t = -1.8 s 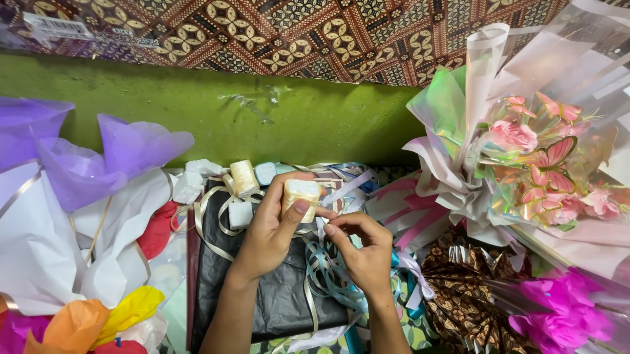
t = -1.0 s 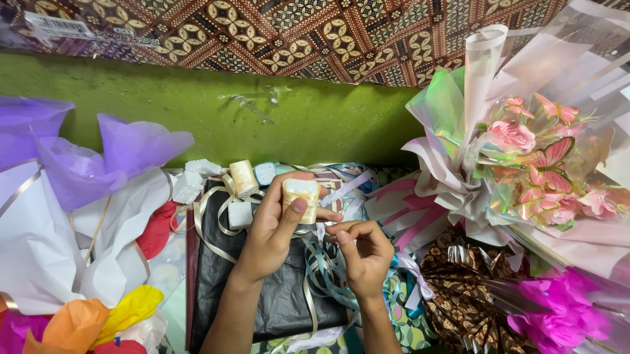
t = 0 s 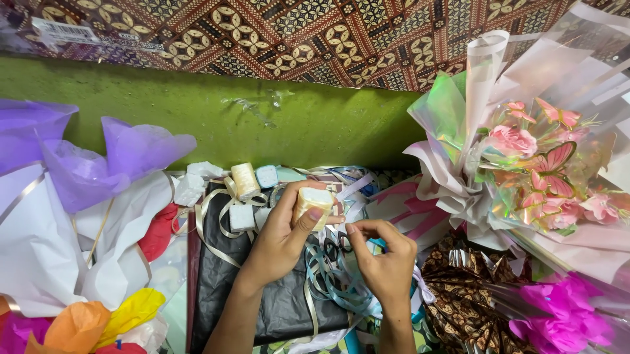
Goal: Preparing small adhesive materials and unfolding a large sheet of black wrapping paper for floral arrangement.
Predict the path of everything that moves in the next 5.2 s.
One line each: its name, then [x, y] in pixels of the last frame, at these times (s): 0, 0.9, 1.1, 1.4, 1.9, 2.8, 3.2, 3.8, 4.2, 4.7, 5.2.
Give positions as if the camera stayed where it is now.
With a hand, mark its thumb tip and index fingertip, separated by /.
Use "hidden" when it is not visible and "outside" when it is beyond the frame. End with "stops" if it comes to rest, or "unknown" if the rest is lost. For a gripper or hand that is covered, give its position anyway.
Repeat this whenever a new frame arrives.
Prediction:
cream ribbon spool with foam core: [313, 206] [320, 207] [321, 209] [318, 208] [317, 210] [315, 210] [316, 216] [320, 212] [332, 219] [337, 215] [259, 194]
left hand: [317, 208]/[323, 189] [325, 207]/[331, 182] [333, 213]/[335, 186] [324, 208]/[329, 190] [332, 212]/[331, 195] [324, 206]/[330, 194] [316, 206]/[334, 199] [335, 210]/[334, 202] [311, 196]/[331, 225] [333, 209]/[349, 204] [255, 201]/[276, 180]
right hand: [353, 226]/[352, 229] [332, 212]/[338, 218] [332, 214]/[338, 217] [335, 218]/[336, 216] [333, 218]/[331, 215] [332, 220]/[332, 217] [328, 224]/[339, 200] [327, 229]/[338, 218] [323, 232]/[350, 219] [334, 229]/[350, 220] [307, 250]/[312, 243]

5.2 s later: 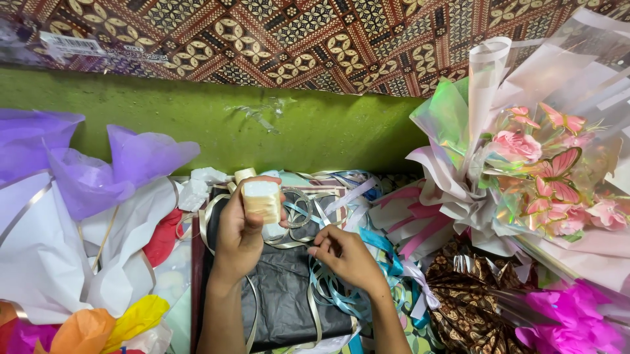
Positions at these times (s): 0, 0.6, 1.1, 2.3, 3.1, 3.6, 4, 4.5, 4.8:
cream ribbon spool with foam core: [262, 201] [233, 189] [230, 205] [229, 205] [213, 185] stops
white foam cube: [247, 223] [247, 223] [247, 223] [242, 248] [300, 190] [304, 185] [315, 185] [331, 187] [331, 187]
white foam cube: [275, 229] [275, 229] [275, 229] [296, 198] hidden hidden hidden [301, 193] [301, 193]
tangle of light blue ribbon: [337, 287] [347, 290] [377, 249] hidden [369, 248] stops
long cream ribbon strand: [315, 310] [315, 310] [315, 279] [302, 256] [375, 188] [354, 183] stops
looped cream ribbon strand: [206, 232] [206, 232] [206, 232] [206, 232] [206, 232] [206, 232] [206, 232] [249, 225] [264, 227]
left hand: [258, 208]/[278, 186] [251, 193]/[237, 179] [232, 217]/[226, 201] [230, 213]/[225, 203] [224, 187]/[210, 173] [233, 186]/[218, 172] [235, 185]/[220, 171] [234, 185]/[219, 171] [229, 183]/[214, 170]
right hand: [310, 256]/[315, 247] [337, 255]/[328, 251] [384, 234]/[386, 221] [326, 217]/[340, 197] [392, 184]/[402, 185] [291, 211]/[291, 194] [282, 198]/[284, 198] [254, 219]/[264, 207] [274, 212]/[267, 205]

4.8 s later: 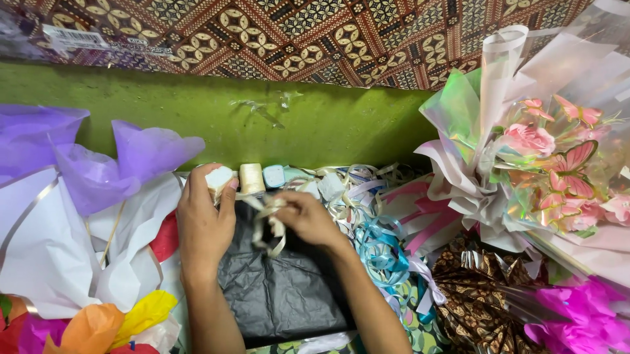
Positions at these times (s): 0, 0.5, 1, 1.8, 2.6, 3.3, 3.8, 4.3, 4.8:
cream ribbon spool with foam core: [219, 181] [222, 183] [227, 182] [236, 183] [247, 186] [246, 186] [254, 188] stops
white foam cube: [331, 186] [331, 186] [331, 186] [331, 186] [331, 186] [331, 186] [331, 186] [331, 186] [351, 179]
tangle of light blue ribbon: [378, 250] [378, 250] [378, 250] [378, 250] [352, 223] [375, 171] [379, 178] [376, 171] [398, 167]
looped cream ribbon strand: [268, 224] [394, 173] [384, 177] [384, 177] [384, 177] hidden hidden hidden hidden
left hand: [232, 180]/[217, 167] [234, 182]/[220, 169] [240, 182]/[227, 170] [246, 187]/[235, 172] [256, 191]/[246, 176] [255, 191]/[246, 177] [262, 191]/[251, 177] [265, 191]/[255, 177] [265, 191]/[256, 179]
right hand: [277, 209]/[271, 201] [404, 173]/[392, 164] [320, 236]/[329, 206] [425, 141]/[422, 148] [350, 209]/[354, 201] [404, 146]/[422, 157] [336, 224]/[342, 221] [360, 181]/[400, 162] [354, 183]/[381, 163]

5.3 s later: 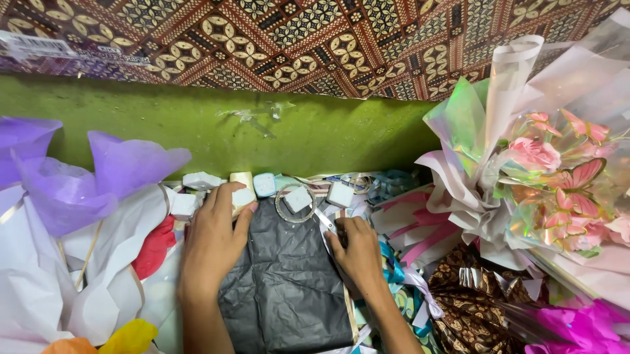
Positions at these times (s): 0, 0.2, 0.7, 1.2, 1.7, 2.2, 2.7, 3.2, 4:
cream ribbon spool with foam core: [242, 199] [243, 199] [242, 199] [228, 203] [242, 210] [209, 220] [253, 194] [171, 203] hidden
cream ribbon spool with foam core: [241, 181] [241, 181] [241, 181] [241, 181] [241, 181] [241, 181] [240, 187] [155, 198] [158, 187]
light blue ribbon spool: [264, 184] [264, 184] [264, 184] [264, 184] [264, 184] [264, 184] [266, 184] [192, 183] [181, 188]
black-handled scissors: [328, 224] [340, 220] [343, 246] [381, 227] [359, 242] stops
left hand: [250, 206]/[242, 192] [251, 206]/[242, 192] [250, 205]/[240, 191] [243, 206]/[233, 194] [258, 213]/[249, 199] [230, 218]/[221, 201] [273, 192]/[255, 178] [193, 204]/[165, 181] [195, 199]/[158, 191]
right hand: [329, 233]/[337, 224] [328, 236]/[337, 231] [342, 244]/[351, 252] [374, 223]/[380, 227] [298, 289]/[299, 259] [314, 283]/[322, 254] [304, 286]/[310, 250] [305, 287]/[310, 251] [312, 280]/[320, 248]

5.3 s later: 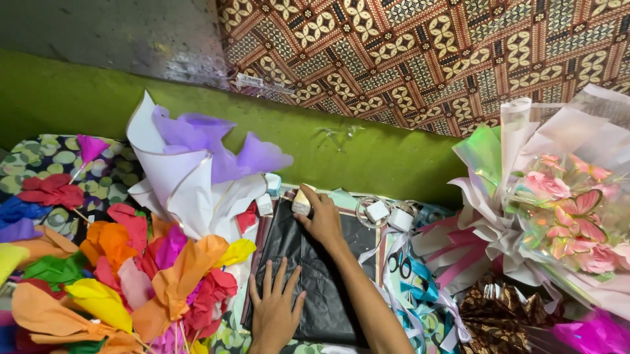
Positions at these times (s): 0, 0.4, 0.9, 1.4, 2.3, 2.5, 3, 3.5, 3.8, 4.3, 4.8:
cream ribbon spool with foam core: [302, 202] [354, 189] stops
black wrapping paper sheet: [313, 275] [313, 275] [321, 275] [322, 266] [323, 261] [330, 261] [391, 277] [344, 271] [342, 303] [351, 315] [356, 328]
left hand: [305, 292]/[300, 265] [299, 291]/[296, 275] [284, 300]/[258, 269] [275, 273]/[264, 259] [279, 297]/[258, 262] [264, 294]/[251, 262] [274, 297]/[270, 286] [283, 279]/[292, 267] [286, 290]/[291, 285] [327, 338]/[321, 334] [347, 292]/[345, 283]
right hand: [296, 214]/[301, 185] [320, 212]/[319, 206] [360, 277]/[369, 262] [373, 314]/[363, 292] [362, 312]/[362, 303] [382, 303]/[378, 299] [482, 303]/[473, 299] outside/[399, 338] outside/[367, 337] [409, 294]/[420, 281] [475, 352]/[455, 333]

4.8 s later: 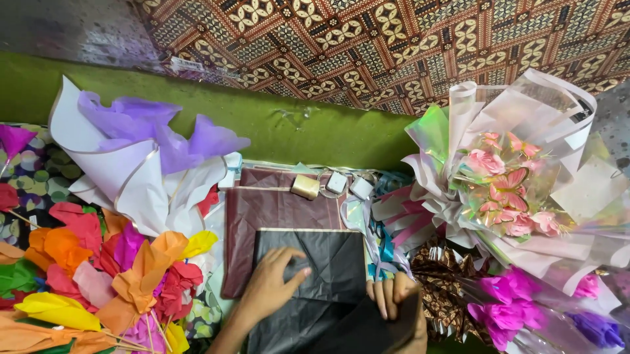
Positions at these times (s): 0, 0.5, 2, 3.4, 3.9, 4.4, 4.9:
black wrapping paper sheet: [320, 295] [316, 299] [276, 280] [283, 285] [282, 268] [306, 260] [309, 262]
left hand: [307, 269]/[306, 259] [296, 246]/[290, 235] [156, 273]/[152, 287] outside [268, 345]/[278, 317] [305, 327]/[304, 310] [306, 291]/[313, 274]
right hand: [412, 316]/[398, 299] outside [379, 285]/[367, 279] [381, 241]/[388, 240] [406, 208]/[413, 211] [397, 158]/[415, 163] [313, 152]/[328, 145]

